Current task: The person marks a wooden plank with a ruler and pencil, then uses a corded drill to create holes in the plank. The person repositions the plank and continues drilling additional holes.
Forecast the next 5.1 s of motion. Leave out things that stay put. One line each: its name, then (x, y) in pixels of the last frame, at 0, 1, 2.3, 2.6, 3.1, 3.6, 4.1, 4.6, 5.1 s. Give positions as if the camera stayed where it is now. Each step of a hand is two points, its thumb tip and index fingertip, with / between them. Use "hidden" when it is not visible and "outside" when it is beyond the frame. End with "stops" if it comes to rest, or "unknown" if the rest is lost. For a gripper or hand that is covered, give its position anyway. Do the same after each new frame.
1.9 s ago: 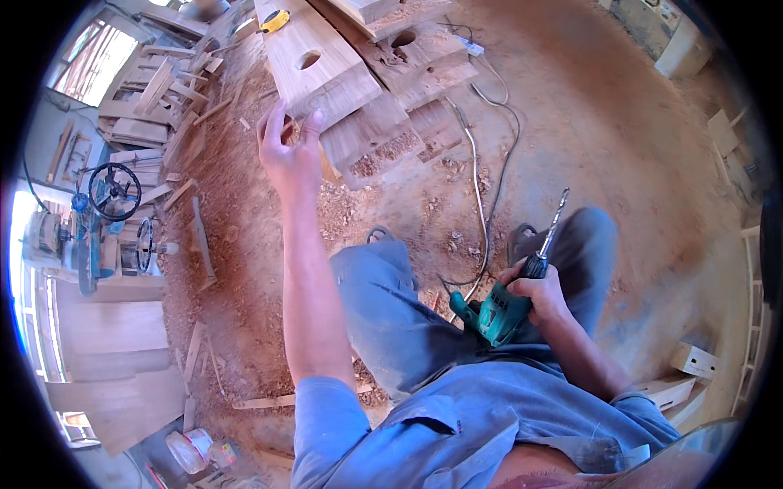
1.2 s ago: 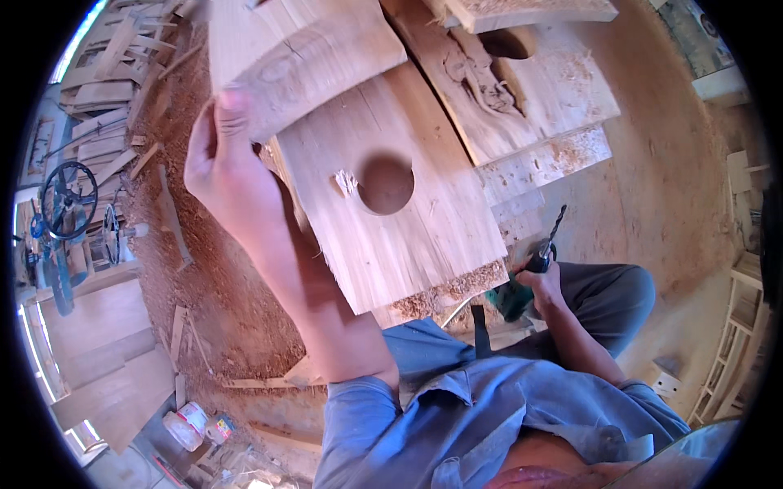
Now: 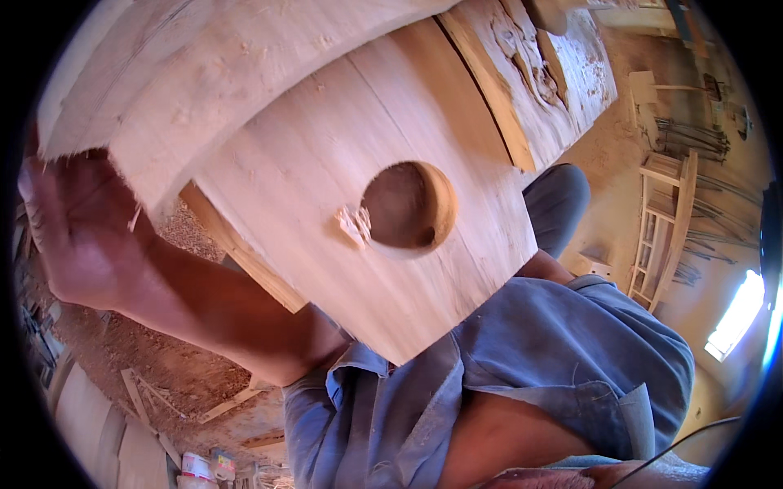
teal corded drill: hidden (516, 351) (509, 342) (512, 351) (491, 324) (479, 322) (470, 323) (474, 318) (476, 309)
right hand: (460, 218)/(462, 209) (507, 353)/(514, 338) (508, 341)/(501, 325) (553, 348)/(540, 309) (469, 335)/(470, 328) (464, 337)/(466, 332) (454, 336)/(455, 324) (451, 333)/(455, 326) (449, 333)/(450, 325)

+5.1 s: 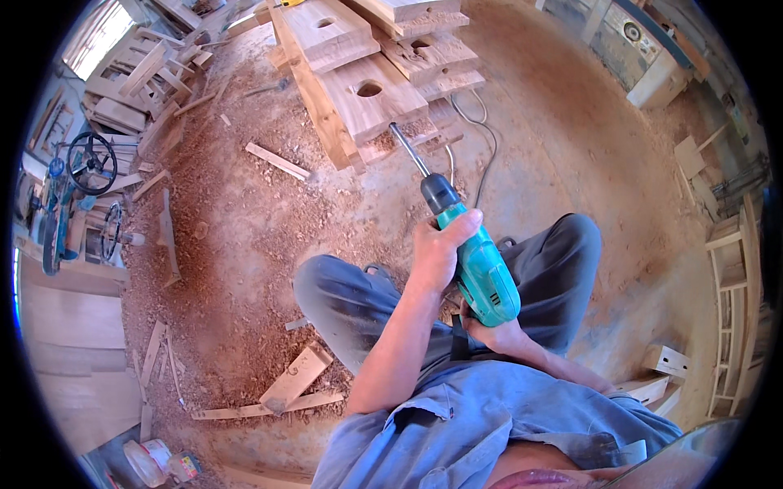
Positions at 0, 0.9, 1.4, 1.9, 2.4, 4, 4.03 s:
teal corded drill: (475, 257) (456, 256) (448, 232) (458, 241) (480, 268) (481, 252) (481, 251)
left hand: (471, 215)/(469, 222) (450, 195)/(446, 206) (449, 178)/(446, 194) (448, 171)/(449, 191) (471, 205)/(469, 223) (478, 194)/(477, 213) (476, 192)/(475, 211)
right hand: (462, 320)/(460, 302) (434, 312)/(431, 297) (429, 308)/(432, 292) (435, 315)/(439, 293) (453, 341)/(453, 317) (464, 337)/(463, 314) (464, 337)/(462, 314)

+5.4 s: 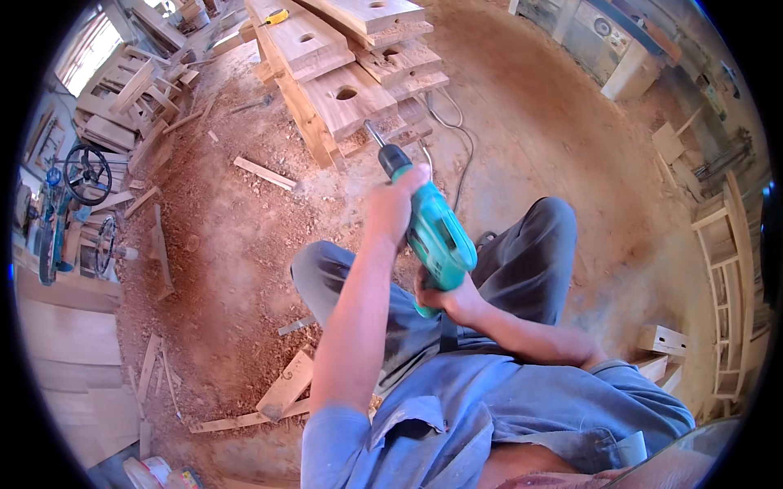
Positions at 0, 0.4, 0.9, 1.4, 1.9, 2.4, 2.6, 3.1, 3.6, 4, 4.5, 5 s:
teal corded drill: (434, 230) (436, 233) (426, 220) (416, 217) (480, 267) (529, 159) (542, 147) (556, 157) (565, 159) (542, 161) (534, 215) (502, 232)
wooden plank with round hole: (298, 32) (298, 32) (298, 32) (298, 32) (298, 32) (298, 32) (298, 32) (298, 28) (324, 32) (352, 36) (339, 46) (339, 46)
left hand: (420, 161)/(421, 179) (419, 163)/(420, 180) (412, 158)/(416, 175) (405, 156)/(409, 173) (485, 218)/(476, 229) (361, 103)/(345, 100) (309, 49)/(297, 49) (304, 43)/(291, 45) (331, 51)/(318, 50) (385, 90)/(371, 76) (321, 192)/(305, 188) (455, 173)/(472, 159)
right hand: (417, 294)/(418, 280) (414, 293)/(416, 281) (414, 293)/(414, 276) (403, 292)/(406, 275) (457, 319)/(455, 290) (524, 216)/(515, 178) (535, 199)/(523, 170) (555, 205)/(537, 178) (558, 199)/(540, 174) (544, 209)/(524, 183) (529, 274)/(512, 238) (508, 305)/(477, 269)

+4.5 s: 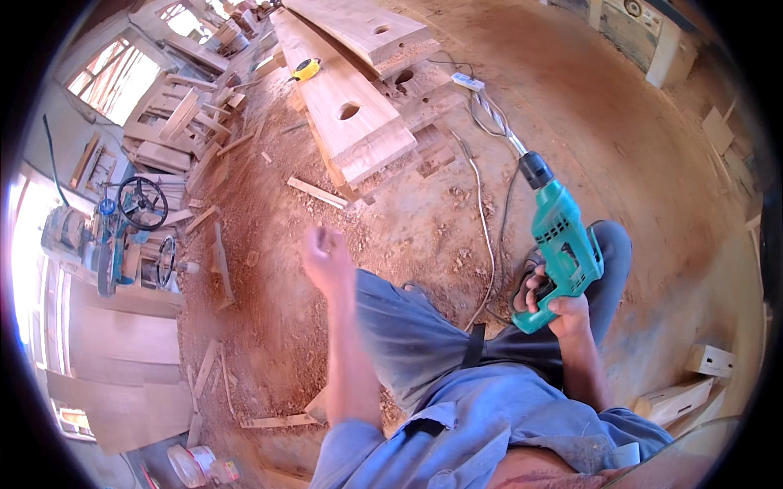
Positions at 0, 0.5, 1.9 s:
teal corded drill: (563, 242) (516, 270) (505, 288)
left hand: (349, 227)/(337, 222) (454, 219)/(483, 194) (464, 206)/(470, 224)
right hand: (553, 307)/(541, 267) (523, 342)/(500, 301) (508, 356)/(493, 321)

